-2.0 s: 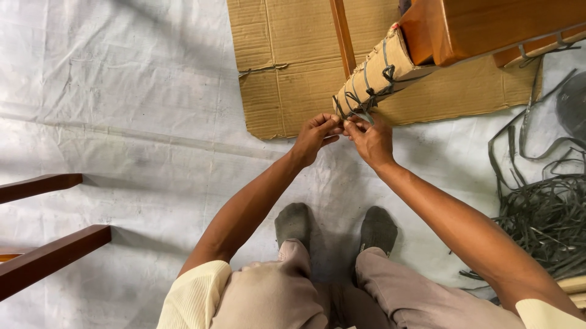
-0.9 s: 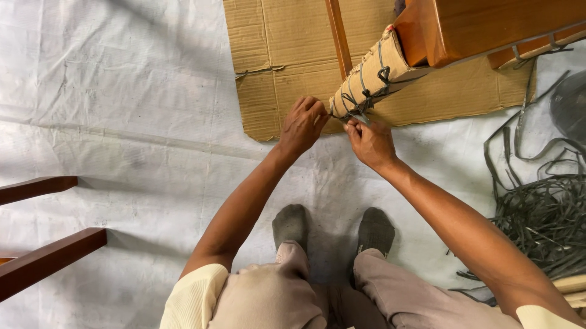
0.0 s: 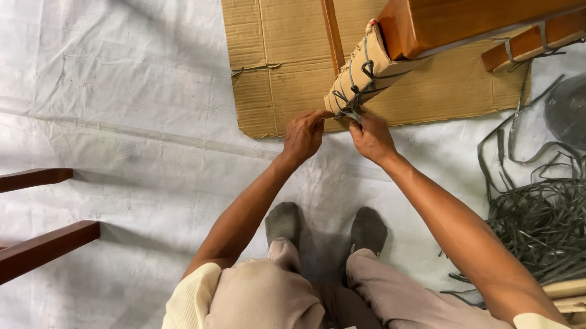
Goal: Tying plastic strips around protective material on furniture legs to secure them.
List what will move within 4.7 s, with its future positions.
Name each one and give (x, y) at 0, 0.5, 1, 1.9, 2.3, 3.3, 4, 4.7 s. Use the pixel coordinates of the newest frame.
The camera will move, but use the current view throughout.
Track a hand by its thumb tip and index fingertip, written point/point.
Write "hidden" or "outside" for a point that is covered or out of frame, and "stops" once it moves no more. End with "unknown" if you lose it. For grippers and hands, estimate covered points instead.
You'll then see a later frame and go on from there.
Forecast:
dark plastic strip: (341, 115) (334, 119) (334, 127) (333, 122) stops
left hand: (322, 120)/(332, 114) (322, 123)/(326, 117) (329, 134)/(328, 132) (329, 120)/(328, 124) (328, 118)/(331, 124) (330, 124)/(332, 119) (330, 125)/(331, 120) (328, 120)/(329, 118)
right hand: (352, 120)/(347, 111) (347, 128)/(342, 124) (339, 129)/(335, 121) (335, 128)/(335, 121) (337, 124)/(334, 124) (336, 128)/(338, 121) (337, 127)/(336, 125) (340, 129)/(344, 128)

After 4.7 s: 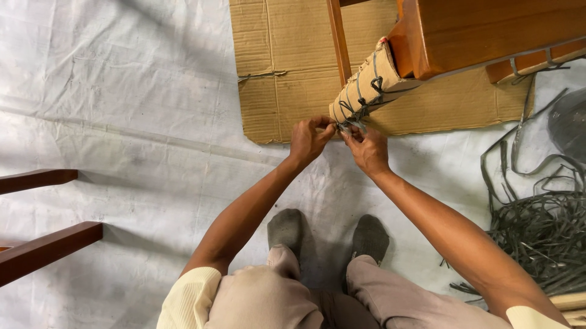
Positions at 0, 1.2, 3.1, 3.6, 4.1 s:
wooden table: (490, 33) (490, 33) (516, 5) outside outside
right hand: (344, 133)/(348, 132) (344, 145)/(347, 148) (535, 56)/(570, 15) (537, 24)/outside (518, 38)/(546, 2)

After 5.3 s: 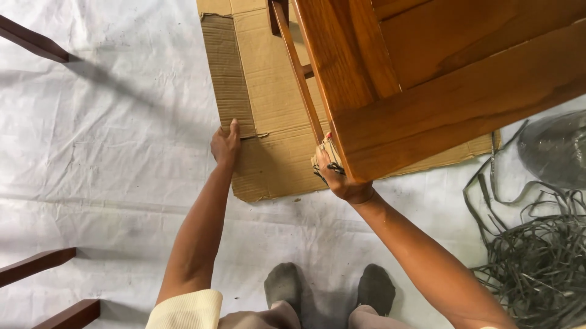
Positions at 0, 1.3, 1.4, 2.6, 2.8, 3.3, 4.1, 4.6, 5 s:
wooden table: (440, 69) (387, 12) (394, 18) (468, 85) (486, 85) (502, 101) (455, 64) (449, 51) (472, 65)
large flat cardboard sheet: (279, 110) (273, 82) (274, 81) (304, 135) (335, 115) stops
left hand: (237, 121)/(234, 130) (224, 83)/(224, 93) (224, 93)/(226, 105) (289, 204)/(296, 213) (277, 191)/(253, 187) (281, 112)/(257, 90) (286, 88)/(275, 79) (295, 92)/(287, 76) (283, 88)/(277, 77)
right hand: (320, 151)/(318, 148) (302, 94)/(307, 83) (312, 105)/(314, 102) (416, 195)/(423, 163) (425, 196)/(434, 166) (394, 197)/(402, 195) (417, 151)/(425, 154) (422, 131)/(441, 125) (405, 150)/(413, 155)

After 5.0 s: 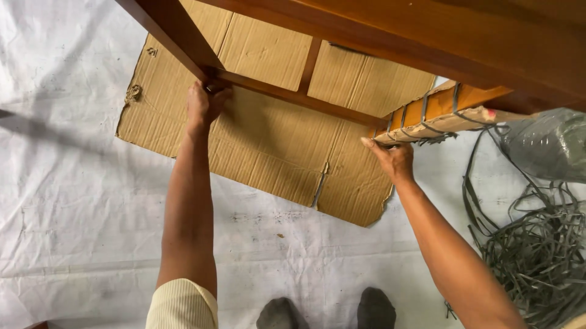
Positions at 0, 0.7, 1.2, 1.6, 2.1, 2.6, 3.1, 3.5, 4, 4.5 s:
wooden table: (403, 37) (408, 40) (408, 40) (408, 40) (400, 42) (388, 68) (405, 62) stops
large flat cardboard sheet: (288, 114) (288, 114) (285, 106) (282, 108) (302, 121) (328, 143) (363, 164) (400, 162) stops
folded cardboard strip: hidden hidden hidden hidden hidden (581, 318) (581, 318) (581, 318) (581, 318) (562, 313)
left hand: (230, 92)/(222, 81) (191, 125)/(153, 118) (173, 130)/(147, 145) (176, 128)/(180, 140) (204, 158)/(209, 169) (251, 214)/(261, 223) (273, 231)/(274, 251) (389, 271)/(367, 268) outside/(525, 326) outside/(493, 322)
right hand: (365, 141)/(375, 145) (381, 171)/(411, 163) (373, 171)/(373, 175) (371, 173)/(370, 190) (403, 172)/(404, 188) (451, 179)/(453, 190) (464, 203)/(477, 212) (493, 257)/(509, 251) outside outside

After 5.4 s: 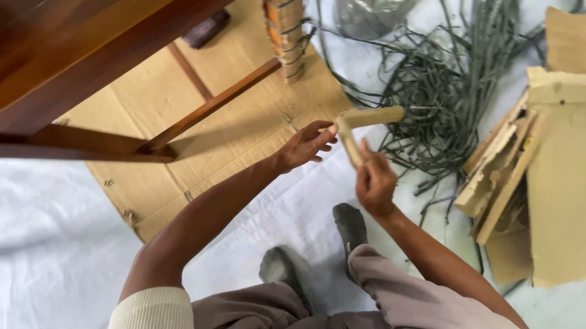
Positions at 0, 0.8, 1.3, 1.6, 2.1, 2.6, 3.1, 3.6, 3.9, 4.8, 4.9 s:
folded cardboard strip: (353, 122) (262, 109) (226, 87) (224, 82) (223, 84) (220, 81) (220, 85) (219, 91) (221, 84) (205, 81) (205, 81)
left hand: (335, 130)/(333, 127) (221, 125)/(234, 104) (175, 98)/(177, 75) (175, 95)/(183, 74) (194, 105)/(182, 91) (193, 100)/(182, 101) (194, 103)/(185, 103) (197, 108)/(187, 108) (214, 107)/(191, 77) (304, 135)/(311, 120) (305, 134)/(313, 118)
right hand: (362, 162)/(364, 141) (267, 102)/(239, 75) (227, 80)/(214, 66) (224, 68)/(213, 56) (232, 77)/(217, 53) (235, 72)/(236, 60) (239, 77)/(239, 64) (246, 83)/(239, 68) (251, 87)/(233, 58) (377, 108)/(365, 96) (380, 108)/(369, 96)

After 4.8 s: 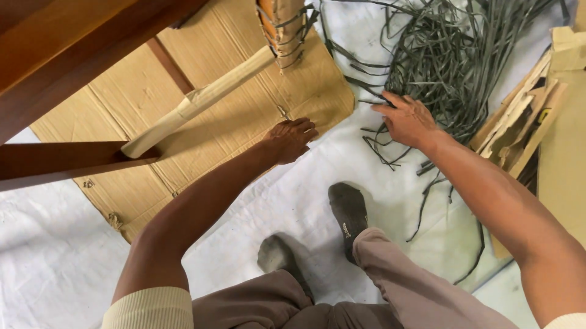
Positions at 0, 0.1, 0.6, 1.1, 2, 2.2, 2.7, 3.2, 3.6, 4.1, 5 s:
folded cardboard strip: (197, 102) (197, 102) (197, 102) (197, 102) (192, 106) (189, 109) (185, 112) stops
dark plastic strip: (368, 90) (374, 95) (343, 107) (289, 98) (262, 81) (262, 82) (266, 80) (248, 64) (249, 70) (254, 71) (258, 81)
left hand: (308, 150)/(315, 133) (309, 149)/(317, 131) (333, 116)/(330, 99) (271, 77)/(270, 87) (260, 84)/(246, 70) (251, 65)/(245, 65) (254, 61)/(253, 64) (244, 61)/(244, 67) (253, 87)/(250, 76) (249, 82)/(249, 69) (244, 72)/(239, 74)
right hand: (388, 121)/(374, 107) (391, 120)/(379, 107) (351, 114)/(341, 108) (305, 107)/(305, 112) (263, 84)/(256, 80) (264, 83)/(259, 81) (263, 83)/(260, 85) (247, 60)/(248, 70) (239, 48)/(239, 60) (272, 56)/(258, 77) (253, 96)/(251, 90)

